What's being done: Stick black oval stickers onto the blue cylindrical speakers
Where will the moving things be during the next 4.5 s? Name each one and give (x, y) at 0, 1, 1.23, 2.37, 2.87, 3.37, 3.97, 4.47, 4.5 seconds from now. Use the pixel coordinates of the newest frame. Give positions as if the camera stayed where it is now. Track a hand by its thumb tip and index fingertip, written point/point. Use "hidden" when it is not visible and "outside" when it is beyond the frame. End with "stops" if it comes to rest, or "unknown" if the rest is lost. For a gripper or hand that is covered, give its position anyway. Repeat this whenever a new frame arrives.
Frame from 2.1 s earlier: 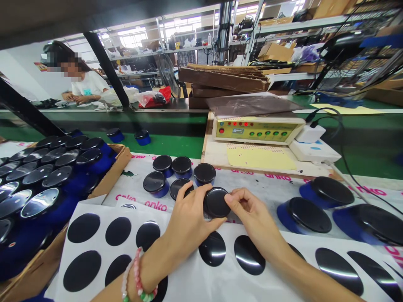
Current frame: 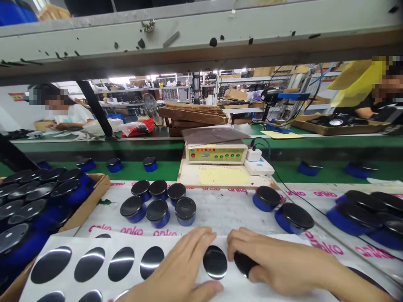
blue cylindrical speaker: (185, 211) (184, 211) (183, 211) (184, 210) (187, 212) (163, 158) (141, 166) stops
blue cylindrical speaker: (141, 190) (141, 190) (141, 190) (141, 190) (141, 190) (143, 192) (146, 194) (150, 200) (150, 200)
blue cylindrical speaker: (176, 193) (176, 193) (176, 193) (176, 193) (176, 193) (176, 193) (176, 193) (185, 195) (188, 195)
black oval sticker: (244, 263) (186, 207) (185, 208) (186, 207) (188, 209) (163, 155) (140, 163) stops
left hand: (211, 272)/(212, 232) (190, 225)/(180, 191) (192, 226)/(181, 193) (191, 222)/(185, 192) (195, 221)/(191, 197) (168, 165)/(170, 156) (160, 184)/(155, 178) (162, 199)/(164, 179) (162, 199)/(164, 179)
right hand: (260, 271)/(237, 262) (194, 198)/(200, 207) (192, 200)/(199, 209) (192, 201)/(201, 209) (219, 245)/(212, 240) unknown

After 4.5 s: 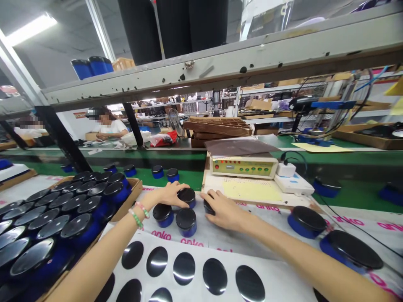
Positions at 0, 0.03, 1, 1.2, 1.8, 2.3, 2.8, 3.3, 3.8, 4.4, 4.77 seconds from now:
blue cylindrical speaker: (177, 207) (177, 208) (186, 223) (190, 220) stops
blue cylindrical speaker: (186, 198) (186, 198) (237, 239) (237, 233) stops
blue cylindrical speaker: (211, 206) (215, 207) (271, 231) (271, 231) (271, 231) (267, 237) (275, 238) (272, 239) (274, 238) (269, 236) (265, 235)
blue cylindrical speaker: (307, 221) (307, 221) (307, 221) (307, 221) (307, 221) (307, 221) (307, 217) (315, 230) (304, 240) (295, 241) (289, 241)
blue cylindrical speaker: (349, 251) (349, 251) (349, 251) (349, 251) (344, 255) (347, 251) outside outside outside (365, 258) (329, 250)
left hand: (188, 208)/(189, 189) (188, 208)/(189, 188) (182, 241)/(187, 207) (190, 233)/(190, 210) (197, 236)/(198, 204) (266, 256)/(272, 225) (290, 258)/(284, 223) (291, 264)/(280, 220) (299, 271)/(286, 213) (300, 261)/(303, 227) (302, 256)/(295, 226)
right hand: (209, 216)/(200, 197) (214, 218)/(204, 199) (239, 258)/(221, 223) (234, 248)/(219, 220) (328, 242)/(323, 213) (332, 245)/(314, 209) (308, 225)/(293, 202) (331, 245)/(314, 214) (315, 246)/(297, 226) (366, 273)/(332, 229) (361, 217)/(346, 194)

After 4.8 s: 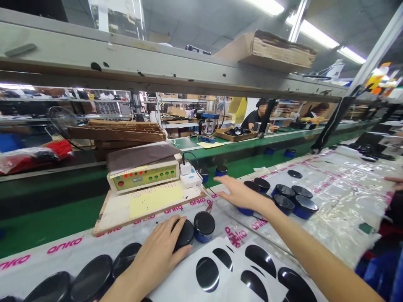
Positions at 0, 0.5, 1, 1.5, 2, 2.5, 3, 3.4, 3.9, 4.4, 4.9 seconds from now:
blue cylindrical speaker: (221, 172) (212, 172) (240, 190) (290, 224) (290, 224) (290, 224) (290, 224) (290, 224) (290, 224) hidden hidden
black oval sticker: (207, 273) (207, 273) (207, 273) (209, 279) (219, 243) (210, 204) (218, 205) (205, 226) (226, 204) (217, 204) (215, 208)
left hand: (188, 245)/(186, 218) (188, 246)/(186, 219) (191, 248)/(187, 210) outside/(187, 298) outside/(185, 301) (203, 237)/(201, 219) (205, 234)/(200, 212) (207, 240)/(202, 221) (206, 239)/(200, 219) (209, 238)/(200, 212) (208, 240)/(213, 220)
right hand: (216, 192)/(211, 178) (211, 171)/(212, 166) unknown

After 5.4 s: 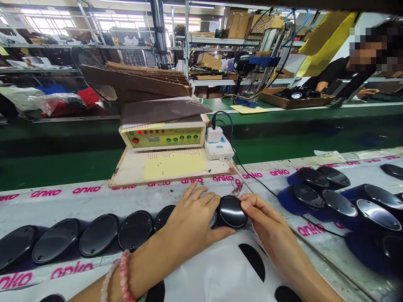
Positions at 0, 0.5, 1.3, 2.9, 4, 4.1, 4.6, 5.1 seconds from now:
black oval sticker: outside outside outside hidden (202, 213) stops
left hand: (233, 232)/(222, 206) (232, 233)/(222, 205) (237, 236)/(228, 196) outside/(94, 289) (200, 237)/(188, 184) (200, 237)/(188, 184) (200, 234)/(189, 184) (199, 234)/(192, 186)
right hand: (244, 202)/(245, 212) (241, 201)/(245, 212) (237, 220)/(230, 194) unknown

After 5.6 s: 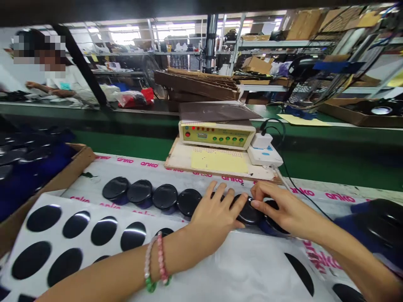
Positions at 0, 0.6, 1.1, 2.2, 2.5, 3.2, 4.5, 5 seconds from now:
black oval sticker: (165, 234) (149, 269) (210, 222) (218, 206) (219, 207) (218, 207) (213, 206) (213, 206)
black oval sticker: (133, 237) (133, 237) (133, 237) (133, 237) (133, 237) (133, 237) (193, 196) (190, 198)
left hand: (243, 225)/(247, 197) outside/(142, 233) (160, 300)/(157, 232) (168, 290)/(163, 229) (226, 235)/(211, 186) (223, 222)/(217, 194) (167, 242)/(158, 191) (189, 218)/(177, 176)
right hand: (252, 200)/(259, 204) (159, 288)/(136, 291) (204, 222)/(214, 226) (218, 192)/(225, 200) (218, 191)/(226, 199) (220, 194)/(228, 199) (189, 186)/(200, 190) (191, 182)/(200, 191)

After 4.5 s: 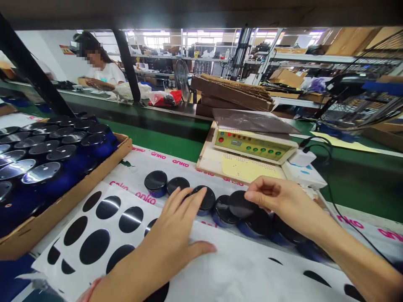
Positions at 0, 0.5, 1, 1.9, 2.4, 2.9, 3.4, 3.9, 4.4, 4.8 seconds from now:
black oval sticker: (242, 204) (234, 208) (229, 211) (228, 211) (225, 207) stops
black oval sticker: hidden hidden hidden (163, 282) (163, 282) (158, 295) (207, 194) (205, 198) stops
left hand: (206, 245)/(205, 192) (227, 225)/(222, 181) (227, 226)/(223, 183) (230, 224)/(227, 193) (164, 217)/(175, 196) (161, 221)/(165, 196) (208, 222)/(197, 187) (205, 214)/(197, 189) stops
right hand: (241, 194)/(247, 199) (237, 190)/(242, 199) (232, 194)/(238, 204) (233, 200)/(236, 207) (190, 255)/(183, 242) (166, 284)/outside (207, 177)/(214, 189) (206, 182)/(211, 193) (207, 186)/(212, 193) (209, 185)/(218, 186)

